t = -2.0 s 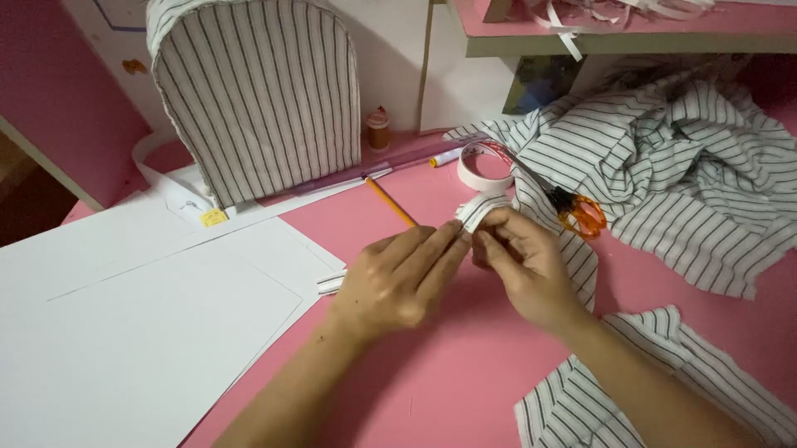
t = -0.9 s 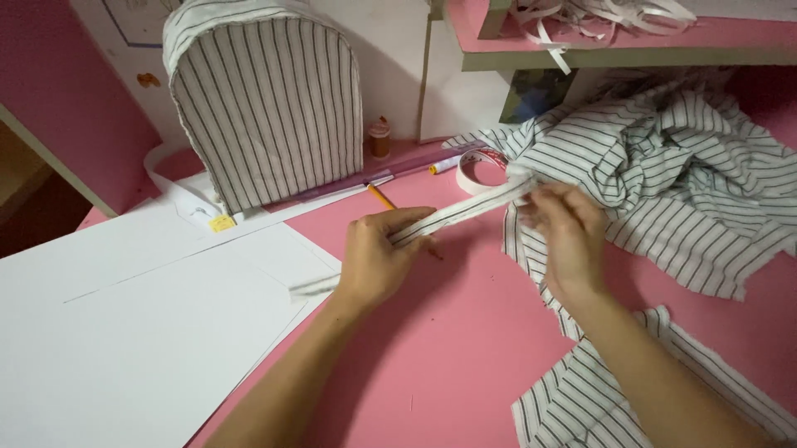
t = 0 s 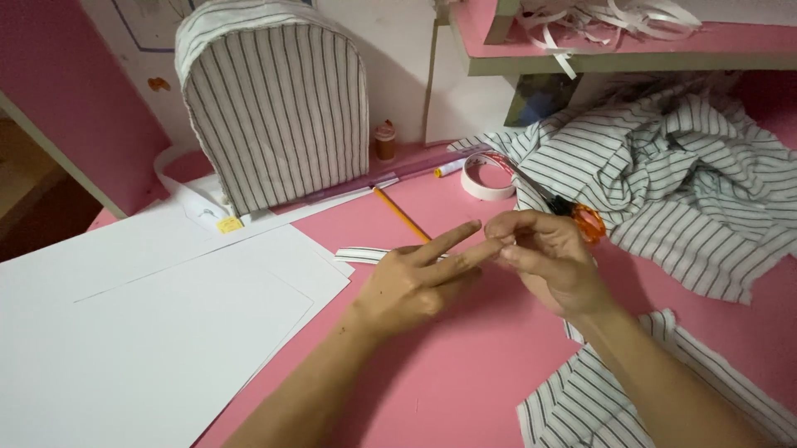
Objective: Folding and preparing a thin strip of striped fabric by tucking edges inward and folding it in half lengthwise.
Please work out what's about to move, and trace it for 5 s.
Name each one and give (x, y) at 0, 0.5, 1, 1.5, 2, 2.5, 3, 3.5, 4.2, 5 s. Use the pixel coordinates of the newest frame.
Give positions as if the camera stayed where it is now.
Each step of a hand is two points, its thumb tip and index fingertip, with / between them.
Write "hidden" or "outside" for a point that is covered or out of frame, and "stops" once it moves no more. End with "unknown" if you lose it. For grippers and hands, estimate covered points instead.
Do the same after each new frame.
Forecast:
thin strip of striped fabric: (445, 256) (460, 253) (472, 253) (458, 244) (459, 249) (430, 221) (377, 195) (376, 192) (437, 233) (445, 236)
sewing needle with thread: hidden hidden hidden (480, 223) hidden hidden hidden hidden (464, 238) (462, 239)
left hand: (473, 263)/(471, 270) (469, 271)/(475, 265) (456, 259)/(467, 264) (448, 244)/(456, 239) (448, 259)/(450, 273) (408, 233)/(412, 237) (357, 213)/(351, 215) (355, 206)/(343, 230) (437, 248)/(454, 228) (446, 253)/(460, 233)
right hand: (504, 254)/(497, 234) (511, 254)/(509, 240) (501, 225)/(495, 210) (471, 249)/(483, 225) (467, 255)/(469, 258) (548, 191)/(553, 202) (609, 168)/(612, 179) (620, 168)/(619, 177) (476, 250)/(468, 243) (476, 246)/(464, 244)

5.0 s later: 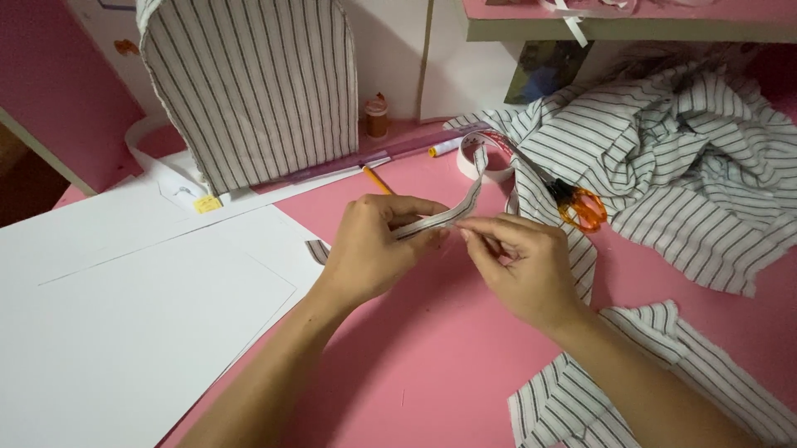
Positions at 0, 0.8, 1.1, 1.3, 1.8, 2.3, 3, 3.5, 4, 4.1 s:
thin strip of striped fabric: (436, 220) (441, 218) (442, 218) (445, 219) (463, 218) (463, 223) (462, 212) (454, 202) (461, 205) (462, 204)
left hand: (437, 239)/(453, 217) (438, 238)/(454, 214) (443, 236)/(457, 213) (440, 234)/(456, 216) (441, 238)/(460, 223) (449, 241)/(470, 228) (441, 216)/(449, 209) (445, 214)/(457, 204) stops

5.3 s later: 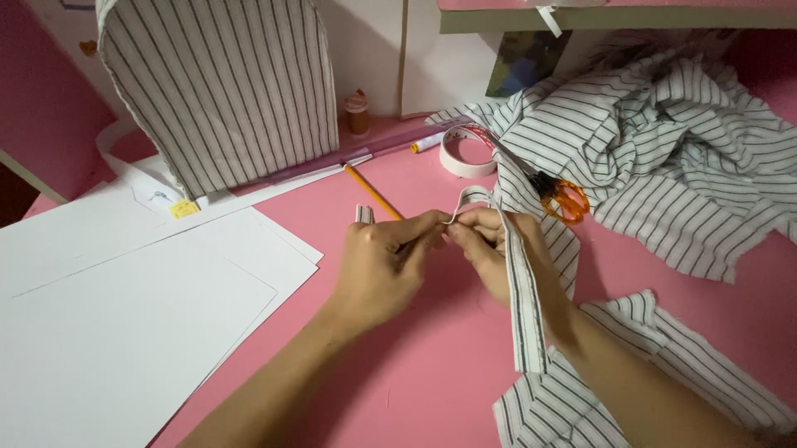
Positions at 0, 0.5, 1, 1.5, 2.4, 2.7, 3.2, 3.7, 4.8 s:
thin strip of striped fabric: (456, 214) (441, 200) (451, 209) (455, 220) (435, 204) (445, 232) (448, 241) (439, 250) (427, 233)
left hand: (436, 232)/(449, 214) (420, 211)/(431, 202) (433, 229)/(448, 211) (416, 232)/(438, 223) (413, 224)/(419, 218) (422, 235)/(434, 238) (423, 237)/(429, 252) (410, 250)/(419, 262) (397, 233)/(410, 242)
right hand: (450, 223)/(443, 233) (445, 214)/(437, 219) (453, 224)/(446, 228) (445, 224)/(442, 208) (447, 215)/(447, 200) (461, 205)/(443, 214) (448, 227)/(445, 232) (540, 156)/(536, 168) (549, 173)/(557, 151)

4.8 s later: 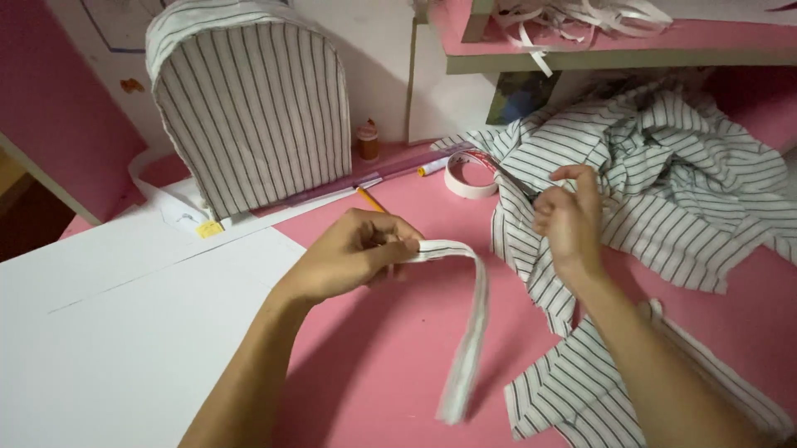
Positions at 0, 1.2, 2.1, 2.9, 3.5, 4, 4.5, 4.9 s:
left hand: (412, 249)/(423, 257) (414, 261)/(422, 261) (425, 261)/(426, 272) (425, 262)/(432, 267) (418, 244)/(426, 253) (422, 245)/(428, 251) (412, 248)/(423, 253) (421, 250)/(427, 247)
right hand: (547, 194)/(554, 174) (454, 258)/(450, 265) (455, 263)/(456, 266) (453, 262)/(448, 266) (450, 251)/(443, 247) (463, 240)/(454, 237) (493, 208)/(494, 207) (454, 261)/(449, 255)

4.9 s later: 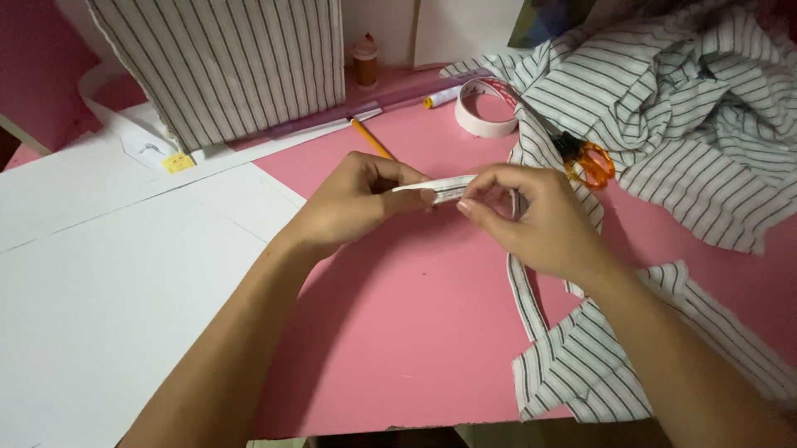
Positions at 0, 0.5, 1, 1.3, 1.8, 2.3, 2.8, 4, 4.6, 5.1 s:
sewing needle with thread: hidden hidden hidden (465, 205) (467, 204) (467, 206) (465, 207) (455, 197) (455, 190) hidden
left hand: (432, 197)/(439, 193) (430, 198)/(441, 190) (431, 198)/(442, 190) (429, 201)/(436, 196) (430, 199)/(440, 197) (434, 204)/(441, 199) (428, 207)/(438, 203) (430, 207)/(452, 190) (419, 201)/(440, 185) (446, 179)/(459, 168)
right hand: (471, 211)/(465, 204) (477, 206)/(477, 200) (472, 203)/(471, 197) (469, 212)/(467, 205) (480, 213)/(477, 208) (477, 217)/(476, 212) (473, 219)/(470, 211) (462, 202)/(460, 198) (465, 193)/(450, 187) (463, 189)/(450, 185)

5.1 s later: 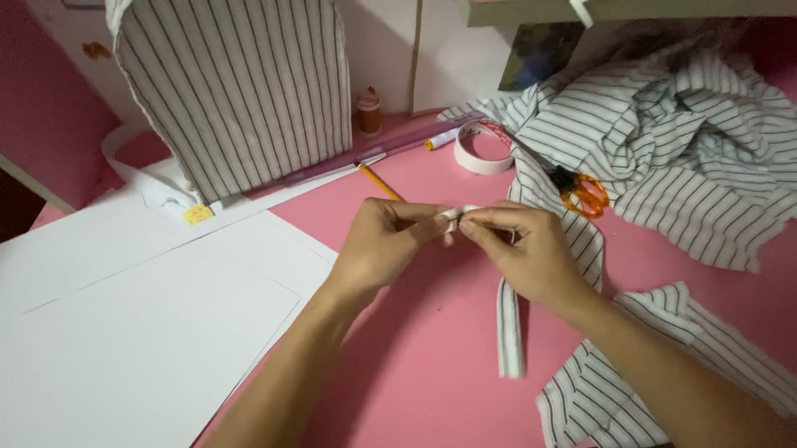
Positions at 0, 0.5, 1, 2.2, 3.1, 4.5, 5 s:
thin strip of striped fabric: (456, 217) (451, 219) (453, 197) (465, 208) (466, 210) (453, 215) (455, 219)
left hand: (452, 218)/(463, 206) (421, 226)/(429, 183) (429, 223)/(444, 190) (453, 215)/(458, 205) (458, 215)/(469, 208) (447, 214)/(455, 204) (461, 214)/(465, 204)
right hand: (468, 225)/(456, 222) (519, 183)/(511, 181) (558, 150)/(546, 149) (510, 202)/(504, 215) (497, 203)/(491, 217) (471, 208)/(460, 210) (462, 213)/(462, 217)

